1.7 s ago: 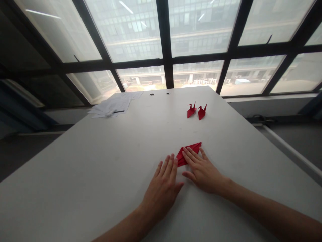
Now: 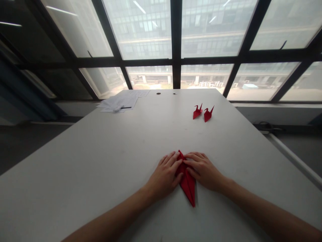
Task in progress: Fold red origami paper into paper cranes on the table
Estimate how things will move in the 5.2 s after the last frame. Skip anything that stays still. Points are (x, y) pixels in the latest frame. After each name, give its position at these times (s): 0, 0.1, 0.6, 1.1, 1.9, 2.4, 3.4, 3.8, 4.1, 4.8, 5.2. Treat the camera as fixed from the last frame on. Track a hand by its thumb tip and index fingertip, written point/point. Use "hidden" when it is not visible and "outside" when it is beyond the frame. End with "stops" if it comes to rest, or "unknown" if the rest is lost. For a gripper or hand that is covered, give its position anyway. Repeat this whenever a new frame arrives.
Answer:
left hand: (180, 174)/(184, 160) (181, 174)/(184, 161) (181, 174)/(184, 158) (180, 164)/(180, 152) (181, 164)/(182, 152) (181, 164)/(181, 153) (182, 176)/(185, 157) (182, 175)/(186, 161) (183, 175)/(187, 161) (182, 175)/(186, 159) (182, 175)/(186, 162)
right hand: (189, 168)/(182, 164) (189, 169)/(182, 164) (189, 169)/(182, 167) (189, 169)/(181, 167) (189, 170)/(181, 167) (188, 169)/(181, 167) (189, 167)/(185, 164) (190, 164)/(190, 164) (191, 166)/(189, 165) (187, 175)/(183, 174) (195, 171)/(188, 174)

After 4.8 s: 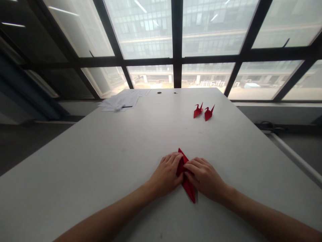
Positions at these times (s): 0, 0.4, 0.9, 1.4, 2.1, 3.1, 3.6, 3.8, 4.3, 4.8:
left hand: (182, 174)/(186, 157) (182, 173)/(187, 160) (183, 174)/(188, 161) (183, 173)/(189, 164) (184, 175)/(192, 169) (184, 174)/(190, 171) (185, 174)/(191, 171) (185, 174)/(191, 171) (192, 192)/(193, 173) (196, 220)/(194, 175)
right hand: (187, 173)/(184, 172) (195, 169)/(188, 172) (192, 175)/(190, 175) (193, 175)/(188, 178) (192, 162)/(186, 158) (191, 160)/(187, 155) (192, 158)/(188, 148) (191, 160)/(185, 152) (191, 160)/(187, 151) (192, 159)/(188, 150)

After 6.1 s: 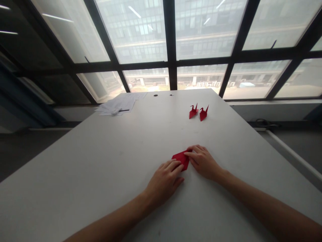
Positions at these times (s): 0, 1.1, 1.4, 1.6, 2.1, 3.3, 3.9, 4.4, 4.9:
partly folded red origami paper: (180, 161) (180, 164) (181, 156) (183, 159) (177, 156) stops
left hand: (182, 179)/(186, 168) (176, 161)/(179, 163) (165, 155)/(167, 146) (177, 168)/(184, 163) (179, 170)/(178, 159) (173, 159)/(175, 160) (172, 164)/(179, 157) (174, 160)/(175, 161) (174, 160)/(176, 159)
right hand: (190, 157)/(184, 155) (188, 158)/(186, 158) (190, 154)/(189, 152) (189, 154)/(188, 154) (188, 160)/(184, 160) (191, 156)/(188, 158) (193, 154)/(190, 155) (189, 161)/(185, 160) (183, 175)/(180, 159)

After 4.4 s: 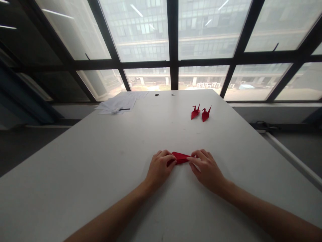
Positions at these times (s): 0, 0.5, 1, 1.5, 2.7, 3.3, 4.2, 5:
partly folded red origami paper: (178, 158) (178, 158) (178, 158) (178, 158) (179, 158) (180, 163) (178, 162) (185, 169)
left hand: (176, 161)/(177, 162) (176, 161)/(178, 160) (176, 163)/(179, 163) (176, 164)/(181, 162) (179, 166)/(180, 162) (179, 164)/(180, 164) (176, 160)/(177, 162) (185, 163)/(187, 160)
right hand: (192, 163)/(187, 161) (185, 176)/(182, 160) (185, 178)/(181, 161) (190, 177)/(187, 160) (193, 158)/(192, 161) (190, 161)/(189, 162) (192, 159)/(194, 161) (192, 161)/(189, 162)

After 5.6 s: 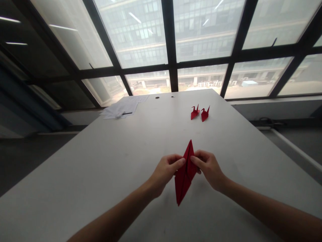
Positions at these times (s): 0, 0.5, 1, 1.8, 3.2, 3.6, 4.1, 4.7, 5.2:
partly folded red origami paper: (186, 171) (186, 168) (187, 169) (189, 172) (186, 178) (187, 180) stops
left hand: (187, 160)/(189, 162) (186, 160)/(188, 161) (187, 162)/(183, 157) (191, 166)/(187, 161) (191, 165)/(192, 171) (192, 167)/(192, 172) stops
right hand: (190, 157)/(191, 162) (190, 157)/(187, 158) (187, 161)/(186, 161) (188, 156)/(187, 161) (190, 154)/(189, 159) (190, 153)/(189, 158) (192, 152)/(188, 154) (191, 154)/(189, 158) (192, 152)/(190, 158)

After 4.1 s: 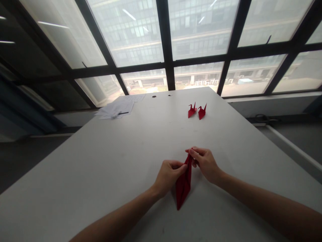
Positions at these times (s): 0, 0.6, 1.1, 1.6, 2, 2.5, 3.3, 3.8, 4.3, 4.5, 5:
partly folded red origami paper: (184, 178) (185, 178) (185, 180) (185, 182) (183, 171) (184, 166) (186, 177) (185, 180) (185, 182) (185, 174) (183, 161)
left hand: (189, 165)/(190, 171) (189, 165)/(190, 171) (190, 166)/(190, 172) (190, 168)/(189, 175) (181, 158)/(184, 162) (184, 161)/(184, 163) (189, 169)/(187, 174) (190, 171)/(186, 177) (190, 175)/(184, 180) (188, 166)/(185, 171) (184, 160)/(185, 157)
right hand: (189, 150)/(185, 153) (188, 153)/(187, 157) (189, 151)/(187, 156) (190, 151)/(190, 157) (186, 156)/(185, 164) (186, 162)/(186, 167) (186, 158)/(187, 163) (185, 156)/(189, 165) (189, 151)/(186, 157) (190, 149)/(185, 154) (185, 157)/(186, 159)

